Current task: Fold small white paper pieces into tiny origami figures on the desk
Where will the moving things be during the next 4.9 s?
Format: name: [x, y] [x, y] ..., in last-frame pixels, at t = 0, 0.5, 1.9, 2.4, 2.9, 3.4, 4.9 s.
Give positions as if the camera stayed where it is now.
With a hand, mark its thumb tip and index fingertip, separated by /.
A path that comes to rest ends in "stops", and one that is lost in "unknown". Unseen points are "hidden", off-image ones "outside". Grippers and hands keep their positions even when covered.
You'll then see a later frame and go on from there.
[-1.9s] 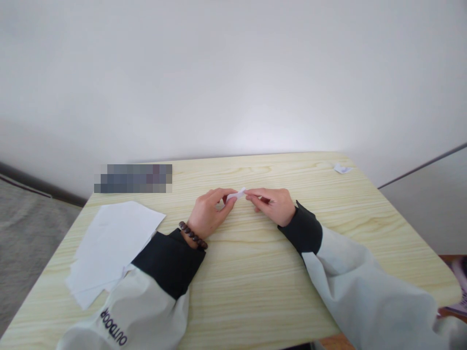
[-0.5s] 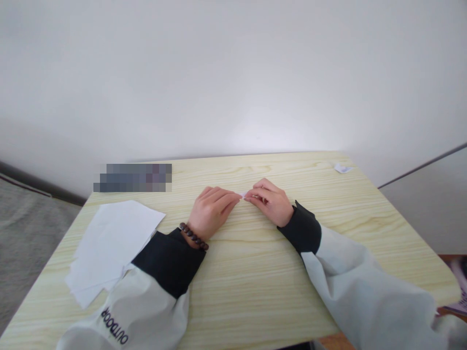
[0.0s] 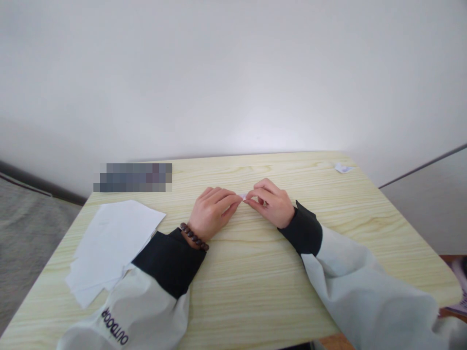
small folded white paper: [243, 196] [243, 196] [236, 199] [233, 208] [233, 210] [235, 206] [237, 207]
right hand: [247, 200]/[247, 200] [248, 199]/[245, 200] [247, 199]/[248, 193] [250, 203]/[246, 205] [251, 208]/[246, 212] stops

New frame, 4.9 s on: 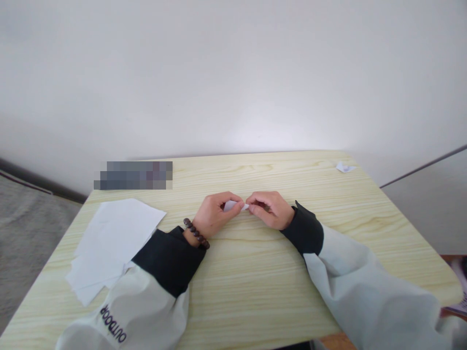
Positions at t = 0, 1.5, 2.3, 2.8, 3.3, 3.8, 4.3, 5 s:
small folded white paper: [237, 206] [244, 192] [244, 193] [244, 194] [243, 194] [241, 193] [242, 197] [243, 190]
left hand: [244, 204]/[243, 207] [240, 197]/[236, 193] [237, 194]/[234, 192] [238, 195]/[236, 192] [236, 196]/[237, 197] [237, 196]/[236, 193] [237, 199]/[238, 200] [233, 192]/[233, 193]
right hand: [250, 208]/[248, 211] [251, 196]/[250, 196] [252, 198]/[252, 197] [252, 199]/[249, 199] [252, 199]/[248, 202] [250, 198]/[248, 199] [250, 198]/[248, 201] [252, 197]/[248, 186]

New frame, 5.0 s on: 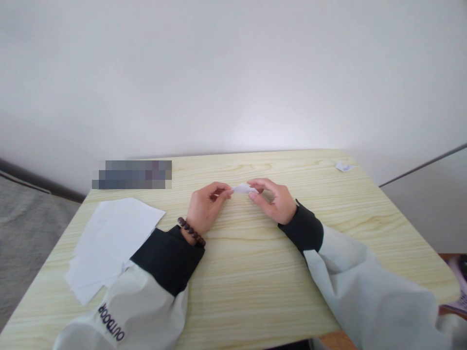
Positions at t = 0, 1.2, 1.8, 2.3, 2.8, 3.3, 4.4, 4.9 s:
right hand: [251, 196]/[248, 185] [252, 190]/[252, 193] [251, 191]/[251, 193] [251, 191]/[253, 192] [252, 192]/[253, 195] [252, 191]/[252, 193] [250, 194]/[249, 199] [249, 195]/[249, 199]

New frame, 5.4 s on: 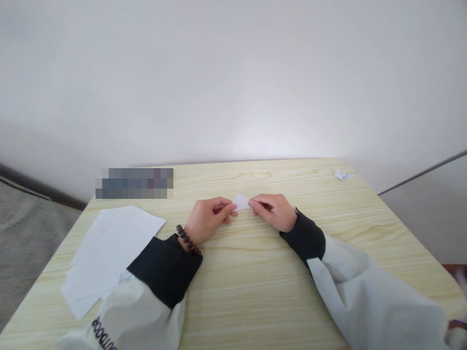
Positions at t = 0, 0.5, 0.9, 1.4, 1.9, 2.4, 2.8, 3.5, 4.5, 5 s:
left hand: [237, 205]/[237, 208] [239, 205]/[237, 201] [238, 206]/[237, 194] [239, 205]/[237, 195] [240, 206]/[239, 197] [244, 209]/[243, 200] [242, 209]/[244, 200] [237, 212]/[239, 202] [249, 214]/[247, 199] [247, 216]/[249, 201]
right hand: [251, 204]/[252, 214] [252, 201]/[253, 211] [250, 205]/[251, 216] [246, 211]/[247, 211] [245, 213]/[248, 215] [250, 209]/[248, 211] stops

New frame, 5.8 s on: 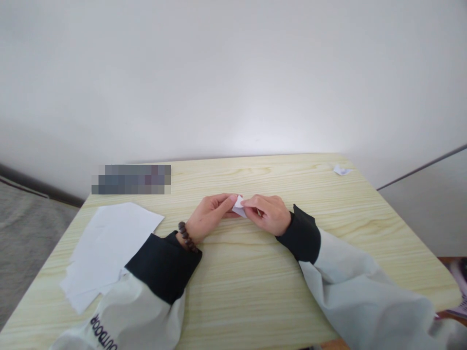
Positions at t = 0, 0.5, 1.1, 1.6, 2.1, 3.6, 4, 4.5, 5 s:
left hand: [239, 198]/[247, 201] [237, 199]/[240, 197] [239, 199]/[240, 196] [238, 200]/[241, 200] [241, 201]/[242, 196] [248, 216]/[247, 214] [248, 217]/[247, 215] [241, 202]/[244, 204] [239, 199]/[242, 199]
right hand: [247, 207]/[243, 209] [249, 206]/[241, 205] [245, 208]/[250, 215] [245, 208]/[248, 215] [246, 204]/[248, 212] stops

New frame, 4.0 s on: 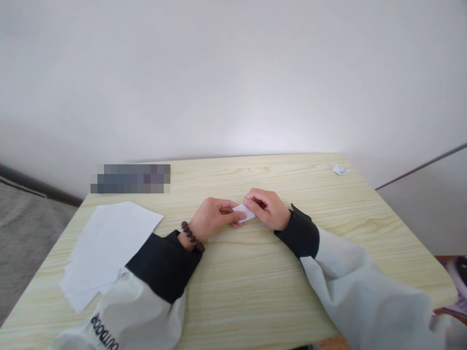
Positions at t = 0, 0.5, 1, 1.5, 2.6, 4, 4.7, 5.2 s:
small folded white paper: [244, 212] [241, 202] [238, 199] [236, 211] [237, 200] [243, 198] stops
left hand: [248, 216]/[246, 215] [241, 202]/[244, 203] [238, 198]/[241, 198] [240, 201]/[239, 202] [244, 207]/[241, 206] [241, 207]/[242, 196] [242, 210]/[243, 195] [243, 209]/[241, 201]

